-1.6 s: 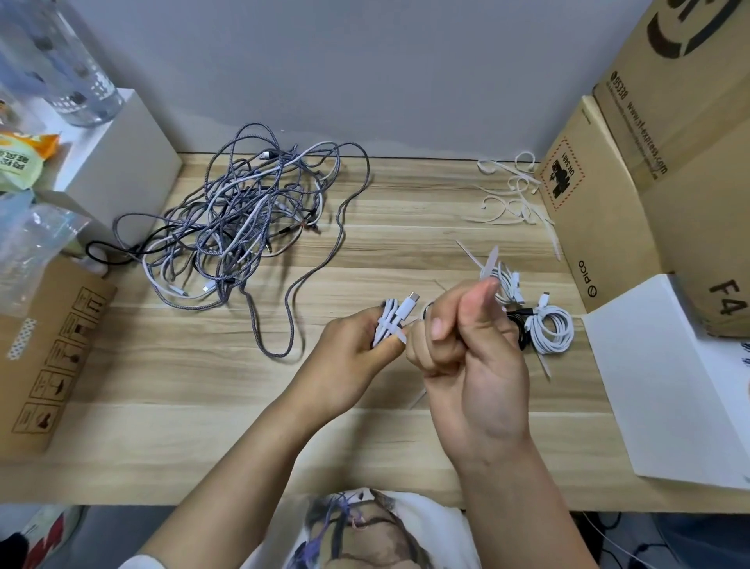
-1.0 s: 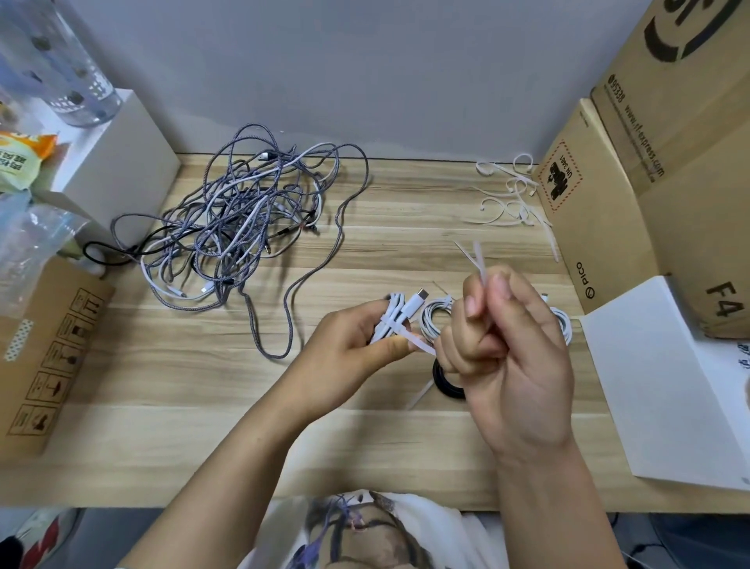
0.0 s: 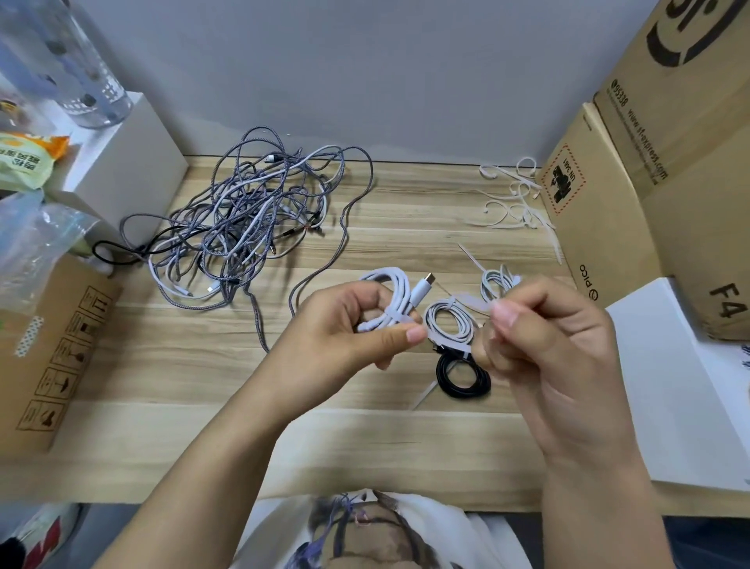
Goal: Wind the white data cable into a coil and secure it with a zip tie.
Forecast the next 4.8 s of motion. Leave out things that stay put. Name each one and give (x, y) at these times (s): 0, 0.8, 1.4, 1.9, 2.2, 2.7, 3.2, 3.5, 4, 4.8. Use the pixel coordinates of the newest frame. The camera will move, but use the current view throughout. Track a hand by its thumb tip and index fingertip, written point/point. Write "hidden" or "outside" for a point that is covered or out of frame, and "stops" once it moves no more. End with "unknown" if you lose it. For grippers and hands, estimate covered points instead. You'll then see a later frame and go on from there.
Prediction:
white data cable: (389, 298) (399, 332) (390, 335) (371, 374) (400, 373) (445, 371) (403, 344) (423, 307) (453, 269) (446, 270)
white zip tie: (466, 346) (444, 359) (437, 353) (402, 330) (393, 330) (378, 331) (363, 331) (419, 284) (438, 242) (438, 242)
tangle of grey and black cables: (247, 225) (247, 225) (247, 225) (247, 225) (247, 225) (247, 225) (247, 225) (247, 225) (247, 225) (263, 207)
left hand: (435, 343)/(413, 333) (437, 377)/(385, 383) (422, 366)/(388, 379) (407, 405)/(382, 402) (389, 398)/(395, 392) (327, 338)/(369, 357) (402, 345)/(400, 347) (412, 296)/(417, 295) (436, 250)/(452, 258) (253, 228)/(234, 212)
right hand: (496, 313)/(516, 342) (440, 369)/(448, 382) (401, 343)/(407, 335) (391, 365)/(386, 365) (373, 357)/(366, 362) (327, 336)/(318, 336) (395, 352)/(391, 330) (436, 306)/(431, 290) (466, 274)/(467, 273) (389, 265)/(382, 264)

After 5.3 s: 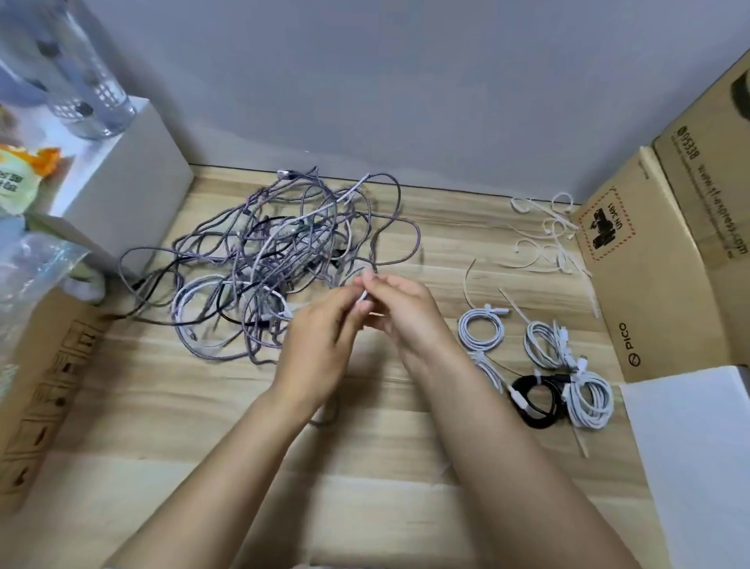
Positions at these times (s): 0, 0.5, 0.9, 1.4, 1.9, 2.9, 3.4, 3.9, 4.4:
white data cable: (357, 299) (406, 301) (375, 285) (371, 295) (364, 296) (477, 260) (458, 461) (435, 436) (474, 479)
tangle of grey and black cables: (281, 258) (290, 262) (291, 259) (291, 265) (291, 264) (297, 271) (295, 297) stops
left hand: (369, 299)/(375, 299) (316, 317)/(301, 335) (346, 288)/(327, 305) (357, 312)/(347, 329) (311, 320)/(308, 333) (334, 326)/(321, 343) (401, 450)/(393, 467) (440, 401)/(420, 435) (441, 394)/(499, 403)
right hand: (360, 271)/(352, 283) (436, 227)/(438, 262) (355, 313)/(369, 303) (341, 302)/(374, 288) (348, 290)/(371, 292) (433, 261)/(423, 305) (422, 394)/(427, 421) (420, 406)/(452, 338) (433, 402)/(419, 438)

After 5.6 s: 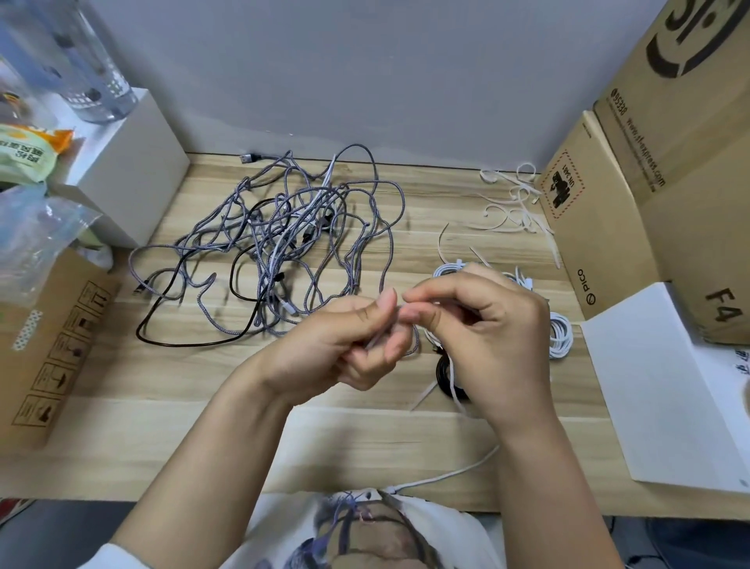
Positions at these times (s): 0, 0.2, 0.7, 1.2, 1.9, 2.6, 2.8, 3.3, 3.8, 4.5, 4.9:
white data cable: (404, 323) (387, 268) (344, 288) (416, 324) (363, 301) (396, 318) (369, 320) (323, 276) (363, 308) (311, 258) (340, 294)
left hand: (404, 279)/(401, 349) (384, 248)/(407, 283) (337, 240)/(353, 225) (405, 296)/(405, 355) (341, 216)/(382, 198) (392, 295)/(392, 366) (377, 289)/(382, 353) (323, 210)/(360, 201) (394, 297)/(402, 316) (307, 216)/(380, 227) (358, 257)/(383, 255)
right hand: (395, 298)/(399, 285) (414, 277)/(396, 256) (364, 331)/(356, 350) (386, 320)/(409, 291) (357, 311)/(359, 323) (368, 319)/(403, 300) (394, 286)/(388, 287) (347, 326)/(357, 346) (346, 349)/(360, 357) (370, 323)/(359, 318) (357, 352)/(359, 367)

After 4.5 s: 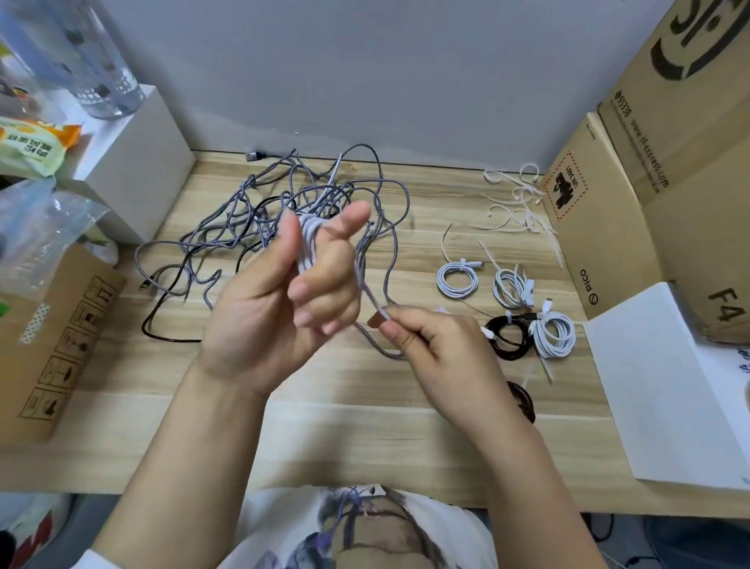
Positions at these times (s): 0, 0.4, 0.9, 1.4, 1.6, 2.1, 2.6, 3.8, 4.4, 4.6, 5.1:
white data cable: (322, 252) (349, 289) (399, 340) (409, 341) (407, 298) (420, 250) (408, 214) (393, 228) (403, 269) (392, 264) (398, 269)
white zip tie: hidden hidden hidden hidden hidden hidden (465, 193) (413, 227) (374, 285) (359, 277) (384, 262)
left hand: (322, 210)/(393, 222) (369, 252)/(392, 251) (398, 279)/(381, 348) (432, 279)/(389, 383) (429, 239)/(388, 346) (420, 216)/(420, 262) (399, 198)/(396, 219) (394, 228)/(393, 250) (419, 277)/(421, 282) (409, 270)/(415, 292) (401, 299)/(427, 303)
right hand: (379, 318)/(367, 313) (367, 345)/(367, 361) (367, 334)/(392, 313) (387, 306)/(366, 281) (407, 247)/(375, 259) (418, 202)/(398, 223) (484, 194)/(482, 185) (397, 236)/(420, 247) (401, 276)/(395, 289) (398, 296)/(392, 298) (371, 292)/(382, 284)

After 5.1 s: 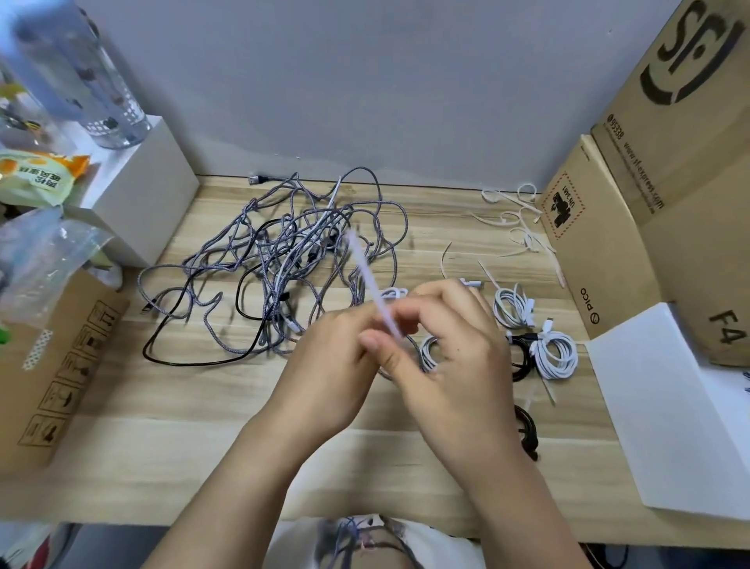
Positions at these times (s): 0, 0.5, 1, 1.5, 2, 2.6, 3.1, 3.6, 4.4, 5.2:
white data cable: (393, 297) (385, 290) (391, 290) (391, 297) (383, 322) (420, 368) (425, 371) (411, 357) (392, 335) (390, 352)
white zip tie: (377, 293) (382, 321) (375, 321) (369, 304) (386, 368) (413, 401) (412, 402) (398, 334) (383, 317) (407, 367)
left hand: (396, 327)/(422, 330) (393, 295)/(409, 323) (403, 295)/(412, 316) (391, 300)/(396, 327) (396, 325)/(379, 339) (416, 349)/(402, 386) (424, 359)/(398, 383) (410, 366)/(415, 384) (406, 351)/(395, 363) (416, 378)/(406, 382)
right hand: (364, 324)/(376, 314) (398, 334)/(426, 388) (383, 331)/(423, 377) (377, 314)/(368, 360) (363, 324)/(369, 307) (369, 337)/(382, 346) (391, 328)/(398, 342) (397, 296)/(395, 316) (393, 326)/(397, 364) (417, 363)/(430, 394)

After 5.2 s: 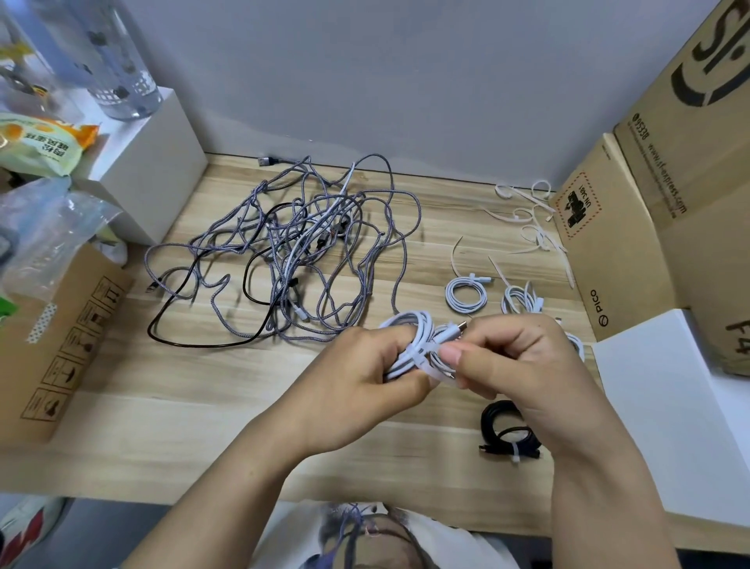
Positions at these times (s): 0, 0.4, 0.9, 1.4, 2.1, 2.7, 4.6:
white data cable: (410, 345) (404, 348) (395, 338) (399, 343) (399, 359) (398, 353) (410, 378)
white zip tie: (434, 361) (433, 376) (442, 365) (446, 373) (425, 395) (436, 370) (335, 364)
left hand: (438, 372)/(423, 376) (432, 395)/(403, 385) (426, 370)/(433, 396) (429, 377)/(435, 413) (430, 402)/(396, 406) (434, 389)/(403, 392) (407, 377)/(400, 397)
right hand: (446, 358)/(456, 390) (431, 364)/(461, 399) (435, 364)/(481, 398) (421, 377)/(465, 411) (413, 395)/(444, 412) (431, 346)/(444, 370) (388, 373)/(383, 358)

